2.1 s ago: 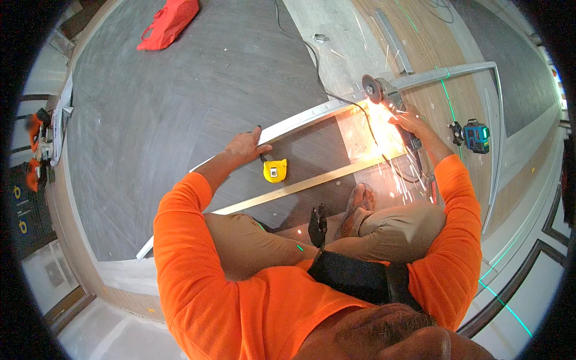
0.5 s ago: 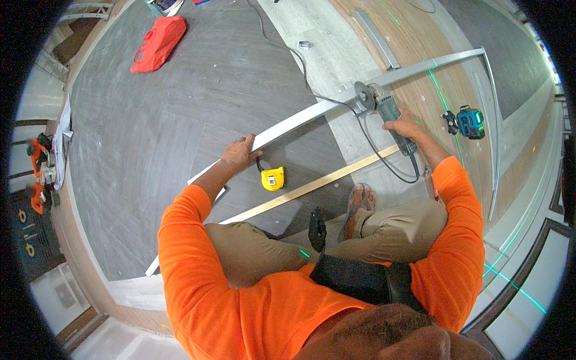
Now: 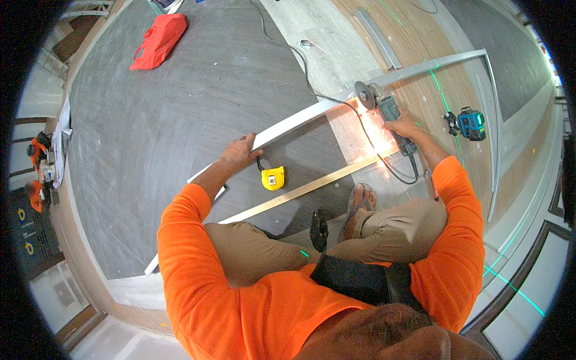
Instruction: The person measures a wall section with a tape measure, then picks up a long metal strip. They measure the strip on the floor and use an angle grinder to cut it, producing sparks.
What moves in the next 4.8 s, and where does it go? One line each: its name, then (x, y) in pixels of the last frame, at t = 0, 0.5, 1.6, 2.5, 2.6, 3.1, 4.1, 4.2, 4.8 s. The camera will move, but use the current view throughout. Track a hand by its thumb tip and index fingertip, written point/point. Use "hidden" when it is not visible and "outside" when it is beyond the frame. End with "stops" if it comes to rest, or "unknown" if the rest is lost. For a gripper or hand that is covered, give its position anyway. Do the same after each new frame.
angle grinder: (389, 111) (389, 110) (382, 102) (393, 101) (394, 100) (392, 106) (393, 106) (389, 107) (388, 111)
silver metal strip: (275, 132) (275, 132) (273, 134) (255, 109) (256, 113) (273, 128) (283, 123) (282, 122) (273, 122)
left hand: (261, 151)/(251, 141) (262, 151)/(252, 139) (261, 152)/(253, 138) (237, 126)/(239, 100) (245, 131)/(240, 105) (262, 147)/(253, 126) (286, 142)/(290, 127) (281, 144)/(290, 125) (266, 138)/(278, 116)
right hand: (384, 127)/(390, 111) (384, 124)/(391, 108) (380, 117)/(386, 106) (388, 117)/(395, 109) (388, 116)/(395, 106) (387, 121)/(399, 110) (387, 123)/(397, 112) (385, 123)/(394, 111) (382, 127)/(393, 111)

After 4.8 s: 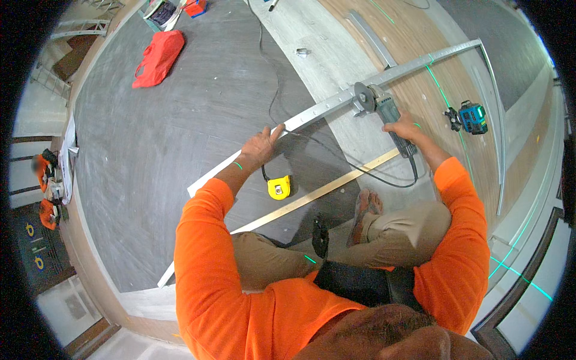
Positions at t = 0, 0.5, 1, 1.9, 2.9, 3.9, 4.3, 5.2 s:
angle grinder: (388, 112) (385, 111) (384, 111) (382, 107) (384, 104) (404, 98) (412, 99) (446, 118)
silver metal strip: (275, 132) (270, 134) (268, 133) (267, 134) (267, 133) (260, 127) (258, 122) (270, 115)
left hand: (270, 149)/(280, 126) (263, 148)/(281, 122) (263, 144)/(281, 121) (265, 144)/(281, 121) (266, 145)/(282, 121) (263, 138)/(256, 107) (248, 126)/(245, 101) (378, 99)/(368, 83)
right hand: (383, 129)/(392, 111) (382, 127)/(388, 114) (381, 127)/(388, 111) (381, 123)/(385, 111) (381, 119)/(385, 109) (397, 101)/(395, 106) (407, 101)/(401, 107) (446, 123)/(430, 123)

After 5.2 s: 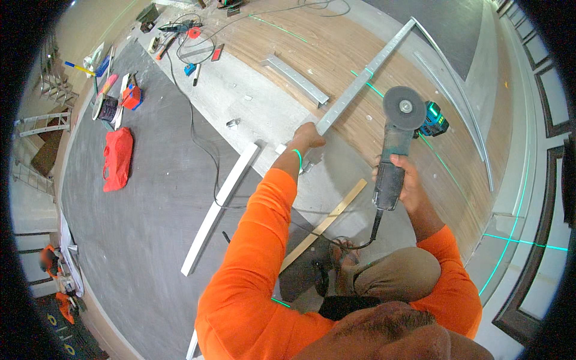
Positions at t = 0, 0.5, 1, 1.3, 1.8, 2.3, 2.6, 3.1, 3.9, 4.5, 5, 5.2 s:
angle grinder: (396, 146) (410, 128) (394, 116) (380, 120) (298, 146) (241, 241) (228, 255) (222, 255) (220, 257) stops
long silver metal strip: (362, 81) (303, 117) (175, 231) (124, 330) (93, 310) (105, 296) (115, 281) (122, 272) (128, 277) stops
left hand: (325, 142)/(312, 128) (248, 205)/(236, 195) (220, 323)/(209, 318) (185, 321)/(181, 319) (135, 270)/(137, 265) (135, 253)/(141, 251) (148, 246)/(147, 253) (131, 238)/(130, 249) (117, 245)/(129, 241) stops
right hand: (396, 154)/(380, 157) (410, 135)/(392, 133) (398, 121)/(375, 115) (383, 134)/(352, 109) (305, 192)/(274, 142) (251, 268)/(255, 248) (233, 276)/(225, 246) (237, 279)/(228, 254) (233, 276)/(222, 252) (232, 276)/(220, 250) stops

